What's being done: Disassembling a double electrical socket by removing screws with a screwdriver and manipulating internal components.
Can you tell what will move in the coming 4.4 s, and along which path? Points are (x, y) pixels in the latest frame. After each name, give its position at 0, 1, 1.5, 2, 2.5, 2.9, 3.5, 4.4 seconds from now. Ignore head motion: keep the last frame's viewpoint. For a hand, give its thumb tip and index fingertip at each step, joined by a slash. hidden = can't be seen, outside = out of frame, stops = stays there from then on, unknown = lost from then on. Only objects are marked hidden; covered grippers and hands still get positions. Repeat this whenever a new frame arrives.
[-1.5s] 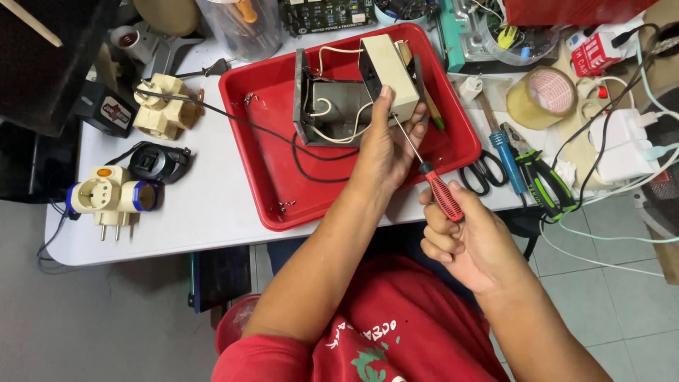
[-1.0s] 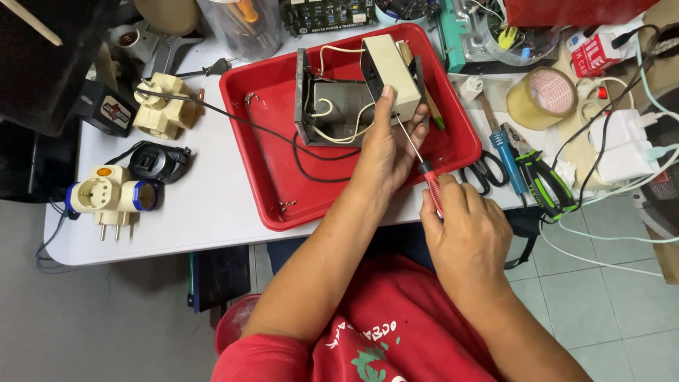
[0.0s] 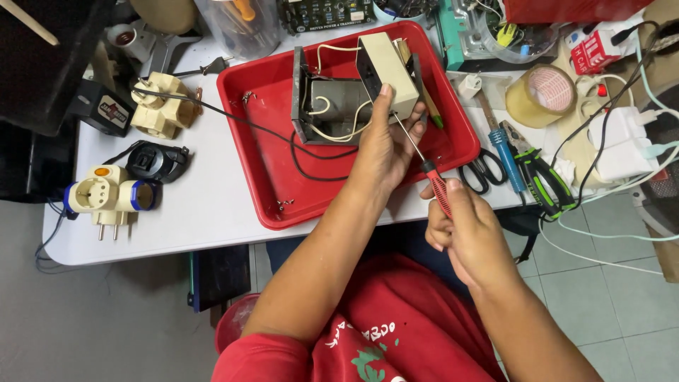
right hand: (454, 182)/(422, 190) (457, 181)/(416, 186) (430, 185)/(437, 168) (453, 183)/(431, 190) (453, 185)/(426, 195) (438, 193)/(456, 178) (427, 189)/(441, 178) (431, 185)/(443, 174)

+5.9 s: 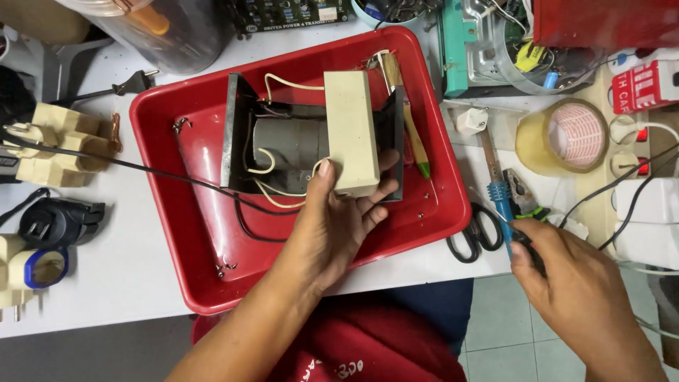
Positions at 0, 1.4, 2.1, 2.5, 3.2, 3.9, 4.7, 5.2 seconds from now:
cream double electrical socket: (351, 132) (373, 152) (361, 138) (360, 133) (357, 136) (358, 132) stops
red and black handled screwdriver: (519, 236) (401, 126) (397, 140) (402, 130) (399, 126) (399, 118) (400, 118) (398, 112)
left hand: (329, 163)/(370, 149) (358, 173)/(382, 170) (329, 239)/(346, 244) (334, 160)/(344, 142) (345, 198)/(338, 158) (347, 196)/(332, 160) (348, 192)/(335, 147) (352, 192)/(332, 152)
right hand: (518, 252)/(520, 225) (369, 128)/(376, 126) (362, 121)/(370, 135) (368, 118)/(369, 122) (368, 109)/(371, 126) (363, 107)/(371, 87) (361, 107)/(366, 97) (362, 108)/(368, 91)

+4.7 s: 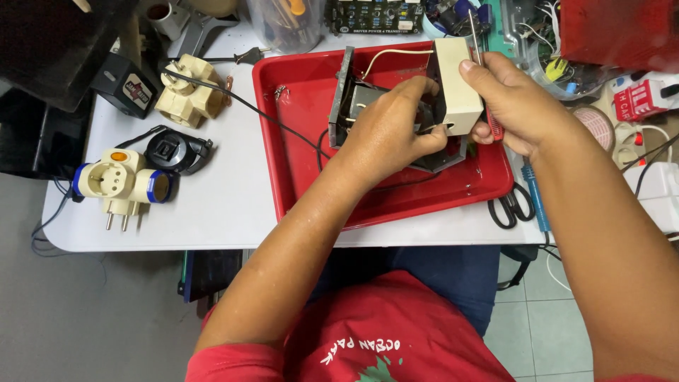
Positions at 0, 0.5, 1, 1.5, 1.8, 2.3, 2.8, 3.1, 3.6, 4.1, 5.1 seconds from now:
cream double electrical socket: (455, 86) (454, 85) (454, 85) (447, 84) (447, 83) (450, 84) (450, 86) (450, 87) (449, 84) (439, 82) (414, 111)
red and black handled screwdriver: (485, 79) (483, 75) (482, 75) (482, 82) (481, 81) (482, 80) (479, 81) (480, 82) (475, 81) (492, 87) (481, 152)
left hand: (442, 130)/(431, 97) (440, 134)/(428, 101) (440, 134)/(427, 102) (441, 145)/(436, 92) (426, 148)/(425, 81) (416, 145)/(415, 127) (414, 135)/(425, 120) (413, 133)/(423, 123) (470, 151)/(434, 77) (454, 103)/(425, 85) (396, 96)/(400, 94)
right hand: (461, 64)/(454, 66) (460, 67)/(457, 62) (459, 68)/(454, 64) (461, 68)/(447, 75) (460, 69)/(447, 67) (461, 65)/(450, 75) (462, 64)/(450, 77) (461, 65)/(454, 80) (455, 57)/(443, 63) (489, 51)/(465, 76) (464, 141)/(453, 109)

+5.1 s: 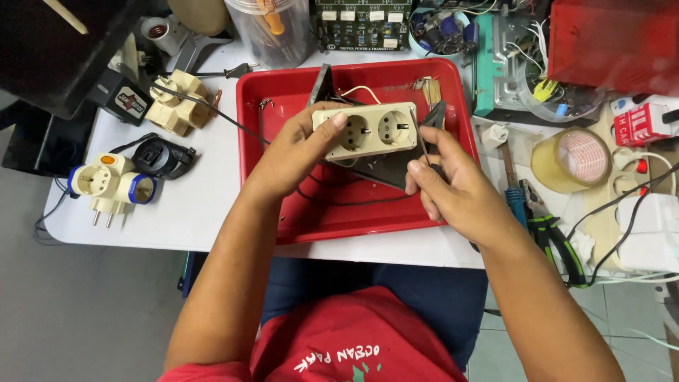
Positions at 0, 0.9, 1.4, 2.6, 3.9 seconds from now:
cream double electrical socket: (366, 132) (370, 141) (374, 143) (375, 150) (375, 151)
red and black handled screwdriver: (436, 175) (450, 182) (438, 202) (413, 201) (415, 187)
left hand: (342, 117)/(356, 115) (350, 144)/(359, 119) (348, 146)/(361, 125) (357, 164)/(370, 131) (374, 162)/(373, 131)
right hand: (415, 163)/(413, 130) (450, 199)/(434, 167) (446, 228)/(443, 203) (423, 221)/(422, 201) (426, 186)/(428, 218)

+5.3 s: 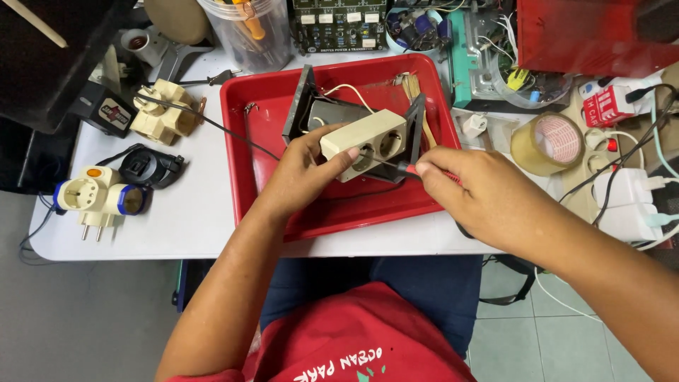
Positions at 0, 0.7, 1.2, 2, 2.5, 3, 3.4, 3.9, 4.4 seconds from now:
cream double electrical socket: (364, 144) (365, 147) (366, 145) (364, 146) (363, 145) (357, 141) (353, 145) stops
red and black handled screwdriver: (406, 168) (405, 173) (494, 134) (473, 157) (498, 138) (475, 149) (479, 142) (436, 96) (430, 115)
left hand: (356, 151)/(361, 128) (357, 151)/(361, 132) (356, 148)/(361, 129) (355, 151)/(359, 131) (352, 147)/(356, 128) (346, 140)/(345, 121) (342, 144)/(342, 124) stops
right hand: (423, 169)/(441, 197) (416, 185)/(433, 183) (515, 152)/(501, 134) (489, 168)/(480, 153) (505, 154)/(507, 148) (475, 163)/(484, 158) (481, 160)/(492, 155) (436, 106)/(446, 100) (424, 147)/(431, 133)

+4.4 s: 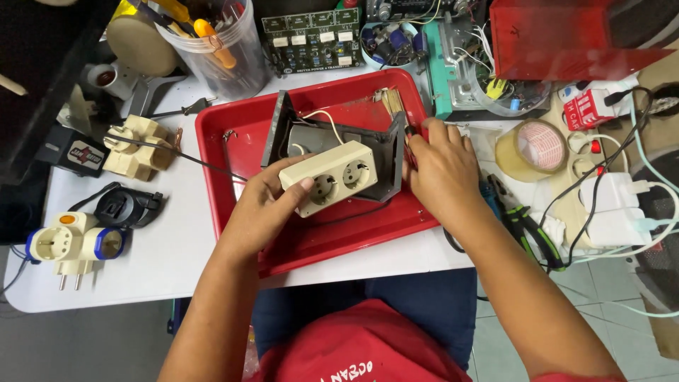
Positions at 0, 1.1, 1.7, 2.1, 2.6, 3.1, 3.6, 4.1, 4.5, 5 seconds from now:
red and black handled screwdriver: (411, 133) (414, 136) (462, 143) (404, 211) (387, 211) (381, 215) (381, 218) (379, 218) (383, 213) (380, 221)
left hand: (315, 178)/(318, 155) (306, 176)/(312, 151) (307, 178)/(319, 156) (321, 181)/(321, 152) (324, 184)/(326, 152) (331, 192)/(332, 157) (326, 194)/(336, 164) stops
right hand: (408, 166)/(414, 151) (423, 157)/(425, 148) (491, 162)/(481, 141) (423, 228)/(422, 204) (403, 226)/(401, 209) (402, 231)/(393, 214) (401, 235)/(391, 218) (401, 233)/(391, 216) (403, 232)/(399, 207) (400, 234)/(392, 220)

